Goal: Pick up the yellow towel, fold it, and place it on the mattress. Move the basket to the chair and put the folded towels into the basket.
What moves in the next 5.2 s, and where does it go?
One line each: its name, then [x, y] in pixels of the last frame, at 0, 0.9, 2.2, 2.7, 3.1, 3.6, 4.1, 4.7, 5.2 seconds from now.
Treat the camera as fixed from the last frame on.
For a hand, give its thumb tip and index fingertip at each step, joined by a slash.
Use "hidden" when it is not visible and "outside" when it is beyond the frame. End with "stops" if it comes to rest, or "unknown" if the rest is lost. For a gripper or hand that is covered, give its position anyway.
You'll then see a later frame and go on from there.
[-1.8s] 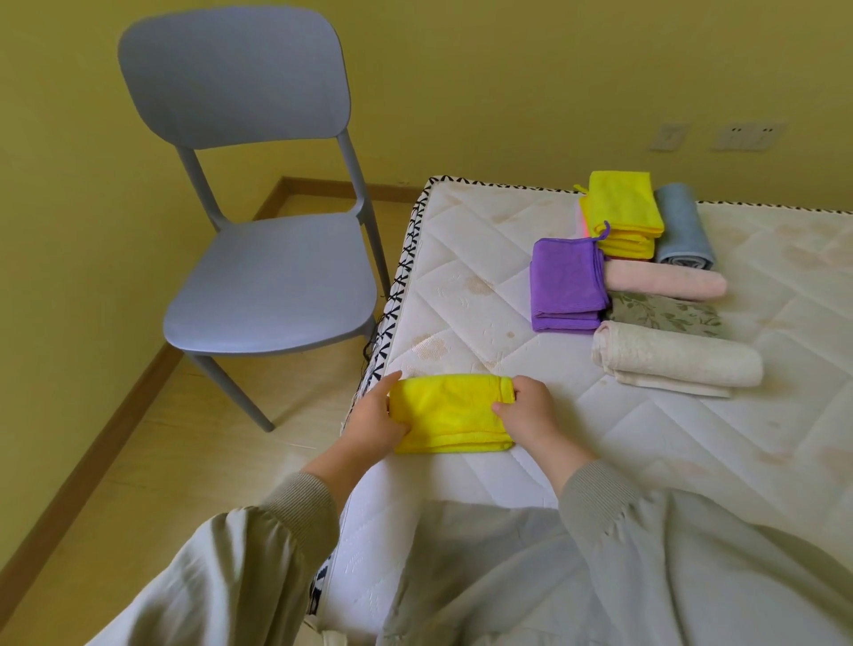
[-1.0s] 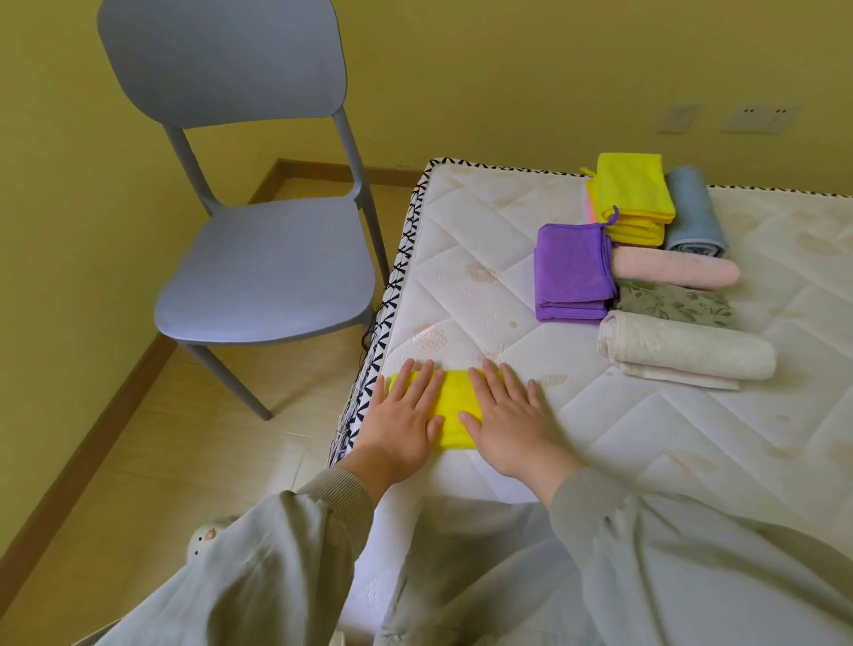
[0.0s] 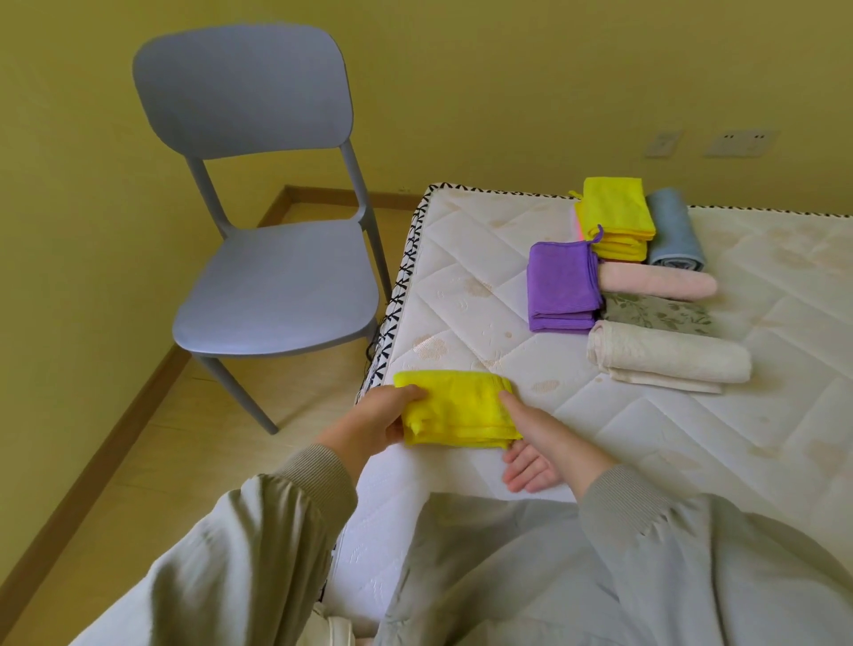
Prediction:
yellow towel: [456, 408] [501, 325] [555, 264] [567, 273] [564, 256] [595, 249] hidden hidden hidden
left hand: [430, 393]/[420, 393] [431, 358]/[438, 373] [466, 369]/[463, 338] [464, 371]/[461, 340] [471, 341]/[460, 307] [427, 252]/[414, 177] outside outside unknown
right hand: [498, 393]/[502, 465] [505, 324]/[509, 311] [571, 231]/[564, 212] [540, 277]/[539, 256] [528, 277]/[537, 246] [483, 211]/[497, 160] [48, 47]/outside outside unknown

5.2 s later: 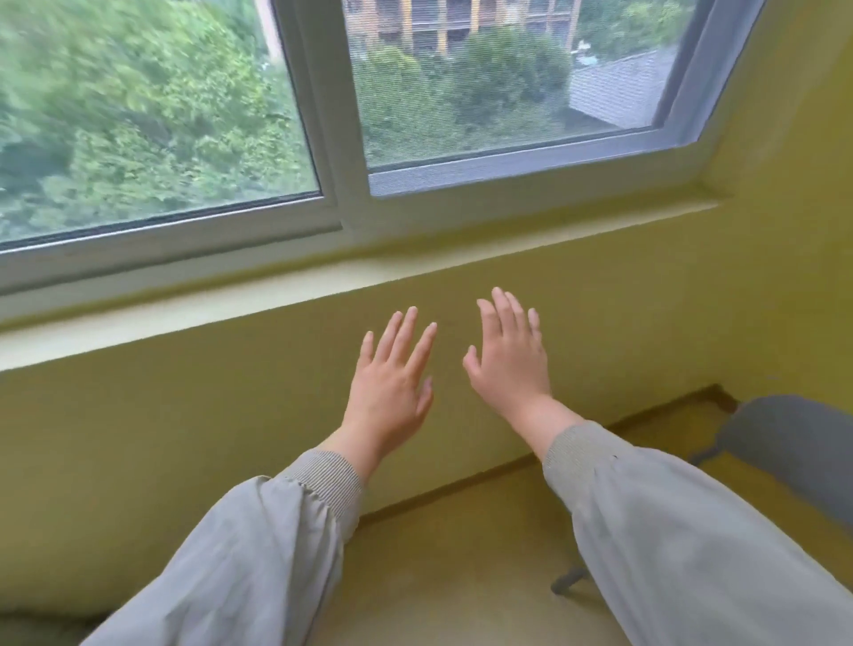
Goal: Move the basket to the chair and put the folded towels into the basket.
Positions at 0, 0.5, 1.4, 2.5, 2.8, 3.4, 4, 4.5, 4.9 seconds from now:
wicker basket: hidden outside outside outside outside outside outside outside [278, 606]
left hand: [425, 379]/[426, 328] outside outside outside outside outside outside outside [173, 558]/[192, 545]
right hand: [473, 347]/[484, 301] [11, 533]/outside outside outside outside outside outside outside [399, 588]/[413, 589]

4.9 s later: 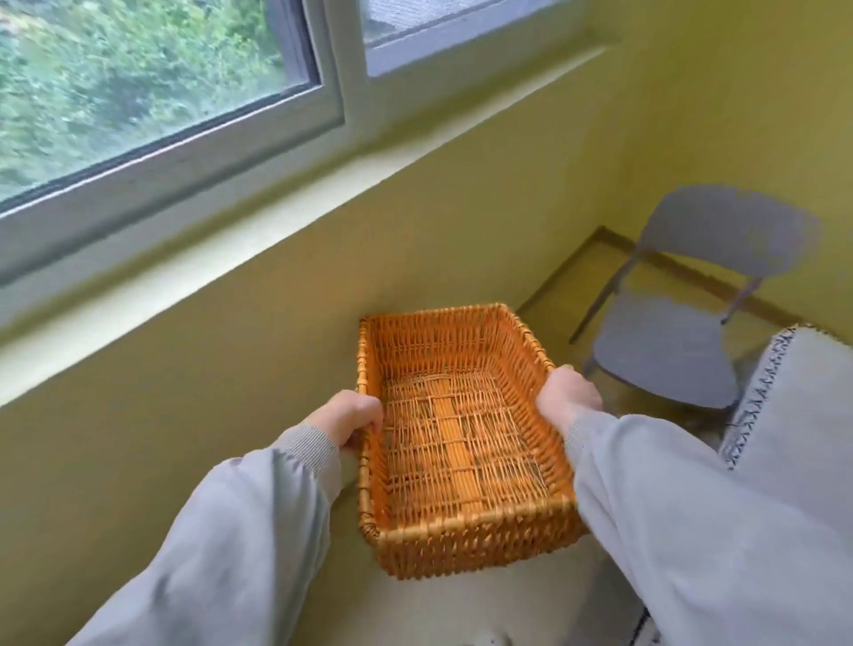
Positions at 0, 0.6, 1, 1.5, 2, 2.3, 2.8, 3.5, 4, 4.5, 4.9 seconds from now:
stack of purple towels: hidden outside outside outside outside outside outside outside outside [848, 458] [836, 388]
wicker basket: [460, 440] [629, 290] [692, 291] [710, 316] [701, 330] [708, 323] [706, 330] stops
left hand: [376, 426]/[376, 419] [567, 256]/[562, 259] [641, 260]/[634, 265] [664, 290]/[663, 292] [661, 300]/[654, 300] [691, 287]/[682, 263] [792, 324]/[789, 300] outside outside outside outside
right hand: [563, 374]/[564, 378] [734, 308]/[746, 308] [790, 299]/[792, 302] [790, 325]/[798, 325] [776, 337]/[784, 338] [770, 319]/[783, 321] [850, 327]/[844, 335] outside outside outside outside

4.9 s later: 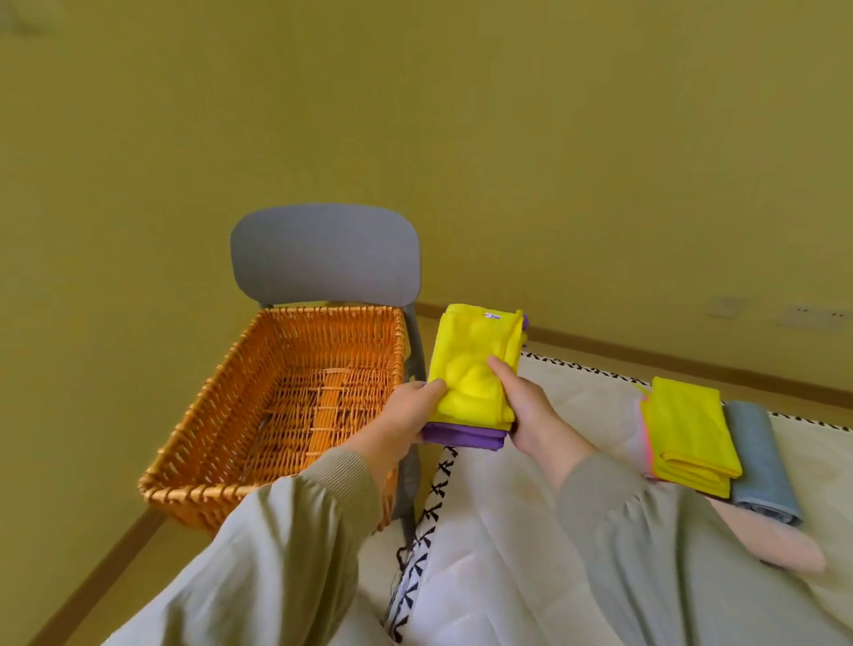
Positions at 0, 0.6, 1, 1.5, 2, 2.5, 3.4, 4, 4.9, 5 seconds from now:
yellow towel: [475, 365] [307, 345] [296, 359] [291, 369] stops
stack of purple towels: [465, 434] [329, 410] [311, 415] [308, 422] [288, 424] [282, 402] stops
stack of yellow and pink towels: [689, 434] [689, 434] [689, 434] [689, 434] [689, 434] [689, 434] [689, 434] [667, 428] [546, 369] [513, 356]
left hand: [442, 380]/[445, 388] [230, 356]/[206, 338] [222, 359]/[220, 370] [224, 360]/[220, 370] [222, 361]/[218, 370] [314, 352]/[314, 334] [592, 438]/[597, 449] [654, 425]/[646, 450] [532, 377]/[527, 378] [497, 365]/[493, 362]
right hand: [482, 358]/[482, 373] [305, 343]/[323, 344] [302, 360]/[303, 359] [298, 360]/[330, 350] [260, 375]/[277, 352] [358, 344]/[368, 322] [682, 434]/[668, 419] [669, 444]/[655, 429] [553, 359]/[540, 381] [524, 345]/[508, 365]

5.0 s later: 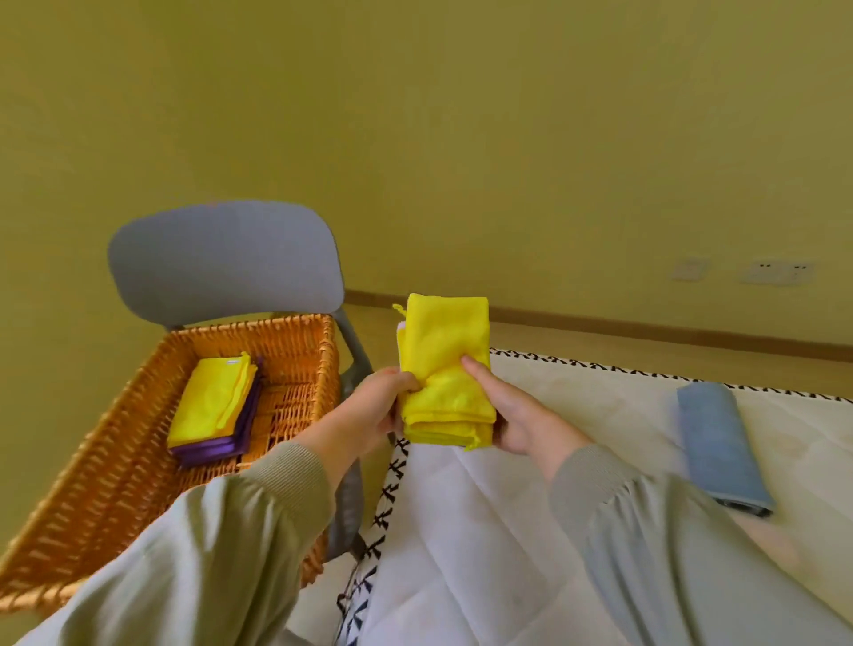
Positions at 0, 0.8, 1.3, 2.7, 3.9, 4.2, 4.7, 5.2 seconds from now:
stack of yellow and pink towels: [446, 370] [220, 384] [259, 371] [293, 392] [290, 387] [272, 391] stops
left hand: [427, 386]/[426, 378] [174, 395]/[190, 380] [116, 416]/[83, 381] [112, 423]/[117, 415] [106, 423]/[110, 413] [121, 415]/[116, 386] [312, 426]/[321, 391] [479, 604]/[491, 578]
right hand: [457, 358]/[444, 379] [187, 369]/[228, 388] [233, 358]/[268, 347] [239, 396]/[265, 363] [246, 447]/[255, 378] [222, 414]/[249, 370] [375, 411]/[384, 380] [621, 559]/[617, 565]

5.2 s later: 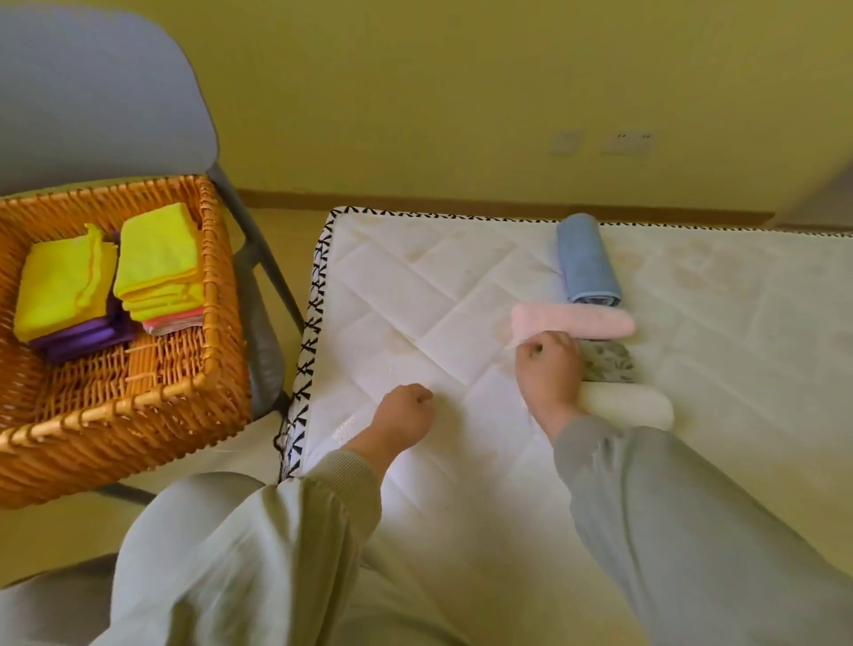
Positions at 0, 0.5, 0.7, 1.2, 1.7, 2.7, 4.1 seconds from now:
rolled white towel: [620, 408] [620, 408] [590, 428] [535, 435] [490, 409] [457, 374] outside
green leaf-patterned towel: [600, 361] [600, 361] [600, 361] [600, 361] [600, 361] [524, 356] [116, 368]
left hand: [422, 407]/[429, 392] [447, 418]/[452, 409] [442, 423]/[448, 417] [480, 419]/[462, 416] [460, 403]/[458, 414] [440, 376]/[422, 367] [30, 412]/[19, 398]
right hand: [530, 347]/[527, 356] [560, 395]/[546, 389] [559, 443]/[535, 406] [467, 387]/[461, 374] [496, 332]/[499, 327] [490, 346]/[493, 338] [138, 361]/[172, 356]

